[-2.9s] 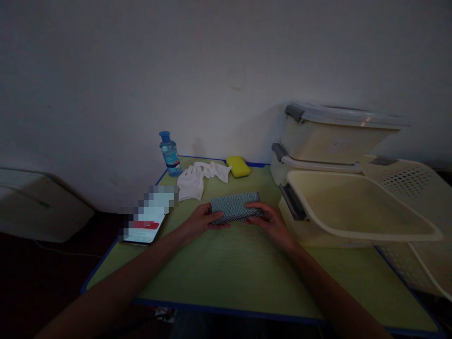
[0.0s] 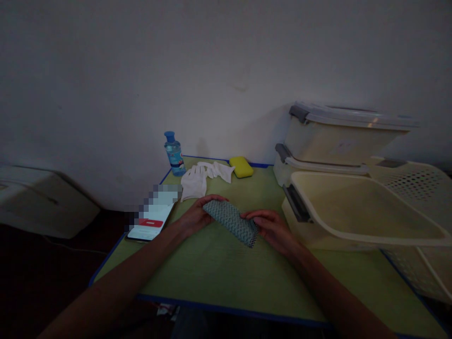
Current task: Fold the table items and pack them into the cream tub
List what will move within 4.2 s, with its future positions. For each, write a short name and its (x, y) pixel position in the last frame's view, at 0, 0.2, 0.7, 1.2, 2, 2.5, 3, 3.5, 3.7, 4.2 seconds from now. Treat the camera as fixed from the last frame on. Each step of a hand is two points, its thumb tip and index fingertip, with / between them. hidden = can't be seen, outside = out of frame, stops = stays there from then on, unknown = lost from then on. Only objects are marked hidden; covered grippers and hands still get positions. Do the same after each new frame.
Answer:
grey-green patterned scrub pad: (231, 221) (232, 215) (230, 220) (235, 231) (237, 234) (241, 233) (246, 231) (249, 228) stops
left hand: (221, 207)/(222, 199) (217, 196)/(224, 198) (221, 206)/(227, 205) (225, 214)/(230, 213) (225, 215)/(230, 212) (226, 213)/(228, 204) (235, 226)/(239, 211) (258, 172)/(248, 155) (257, 177)/(244, 160) (255, 182)/(247, 168)
right hand: (256, 219)/(250, 217) (255, 216)/(248, 218) (244, 233)/(239, 214) (244, 255)/(233, 206) (245, 259)/(233, 206) (242, 252)/(236, 205) (240, 238)/(235, 213) (248, 222)/(240, 210) (251, 218)/(244, 209) (255, 211)/(250, 207)

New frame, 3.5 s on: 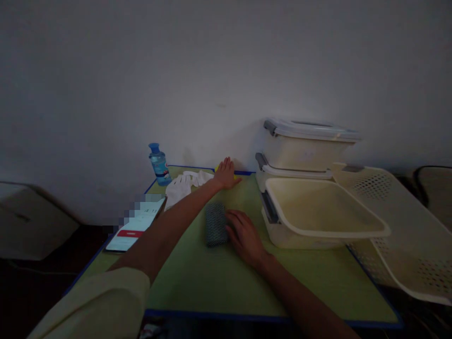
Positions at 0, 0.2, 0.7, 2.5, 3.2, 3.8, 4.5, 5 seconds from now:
yellow sponge with green backing: (220, 171) (225, 173) (227, 179) (224, 212) (224, 212) (220, 229) (213, 211) (213, 208)
left hand: (239, 180)/(231, 163) (240, 184)/(228, 169) (238, 189)/(230, 176) (208, 195)/(219, 202) (217, 214)/(216, 206) (204, 258)/(227, 204) (212, 226)/(216, 195) (214, 217)/(213, 197)
right hand: (227, 226)/(220, 215) (230, 223)/(224, 214) (234, 216)/(230, 213) (234, 213)/(238, 200) (234, 217)/(240, 201) (231, 223)/(231, 202) (242, 256)/(232, 248) (325, 242)/(330, 231)

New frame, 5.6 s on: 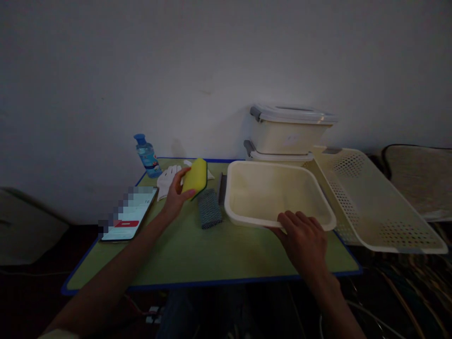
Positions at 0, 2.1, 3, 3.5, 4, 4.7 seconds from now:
grey-green patterned scrub pad: (209, 208) (209, 208) (209, 208) (204, 214) (199, 219) (203, 219)
yellow sponge with green backing: (195, 178) (284, 214) stops
open cream tub with grey handles: (275, 195) (270, 209) (272, 202) stops
left hand: (196, 188)/(190, 170) (278, 227)/(279, 213) (214, 188)/(215, 183) unknown
right hand: (269, 220)/(279, 224) (328, 215)/(330, 190) (324, 208)/(326, 189) (319, 203)/(319, 186) (317, 201)/(314, 185) (315, 200)/(313, 184)

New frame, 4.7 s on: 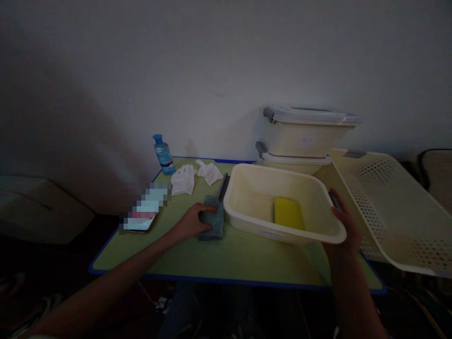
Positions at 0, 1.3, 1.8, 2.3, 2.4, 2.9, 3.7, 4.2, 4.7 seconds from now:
grey-green patterned scrub pad: (212, 218) (259, 213) (254, 216) (256, 219) (256, 218) (258, 221) (261, 218) (279, 193) (279, 193)
open cream tub with grey handles: (281, 204) (272, 213) (271, 213) (270, 215) (270, 214) (269, 213) (268, 208) (270, 207) (287, 202)
left hand: (208, 226)/(214, 210) (256, 222)/(267, 195) (255, 227)/(264, 202) (254, 229)/(264, 204) (256, 230)/(263, 206) (268, 238)/(265, 205) (263, 229)/(265, 207) (236, 187)/(233, 169) (242, 187)/(243, 170)
right hand: (331, 207)/(330, 190) (331, 222)/(336, 199) (331, 220)/(336, 197) (329, 219)/(332, 197) (329, 220)/(332, 198) (328, 218)/(329, 197) (322, 208)/(321, 193) (321, 208)/(319, 193) (330, 197)/(337, 188)

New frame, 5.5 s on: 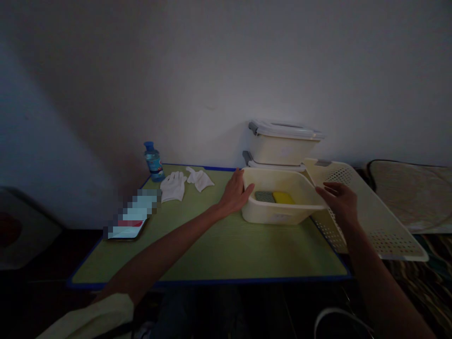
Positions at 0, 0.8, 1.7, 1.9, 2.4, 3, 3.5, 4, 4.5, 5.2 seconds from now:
white cloth glove: (200, 179) (200, 179) (202, 188) (200, 193) (201, 203) (207, 192) (203, 205) (203, 207) (207, 210) (213, 223)
left hand: (249, 184)/(243, 171) (195, 199)/(192, 192) (191, 199)/(197, 185) (198, 201)/(201, 196) (195, 207)/(195, 194) (186, 185)/(184, 176) (204, 209)/(206, 210) (210, 218)/(210, 200) (210, 222)/(213, 202) (216, 237)/(220, 216)

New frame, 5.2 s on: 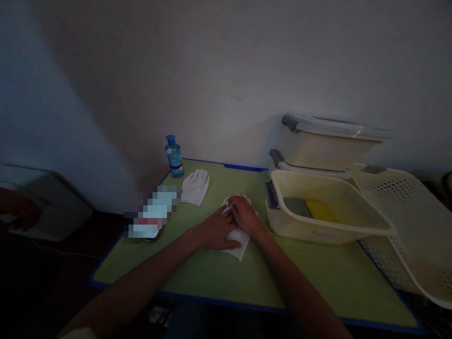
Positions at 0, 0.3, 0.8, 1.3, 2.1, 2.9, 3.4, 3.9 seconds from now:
white cloth glove: (237, 232) (237, 232) (229, 214) (228, 211) (231, 229) stops
white cloth glove: (195, 187) (195, 187) (195, 187) (196, 187) (229, 198) (235, 207) stops
left hand: (240, 247)/(243, 223) (240, 247)/(243, 222) (234, 220)/(236, 203) (201, 198)/(201, 196) (225, 215)/(229, 201) (215, 210)/(223, 213) (220, 229)/(225, 227) (218, 226)/(221, 226)
right hand: (234, 206)/(226, 203) (230, 204)/(224, 199) (237, 205)/(230, 198) (235, 206)/(231, 200) (233, 203)/(231, 191) (242, 217)/(236, 203) (237, 239)/(235, 232) (246, 233)/(234, 232)

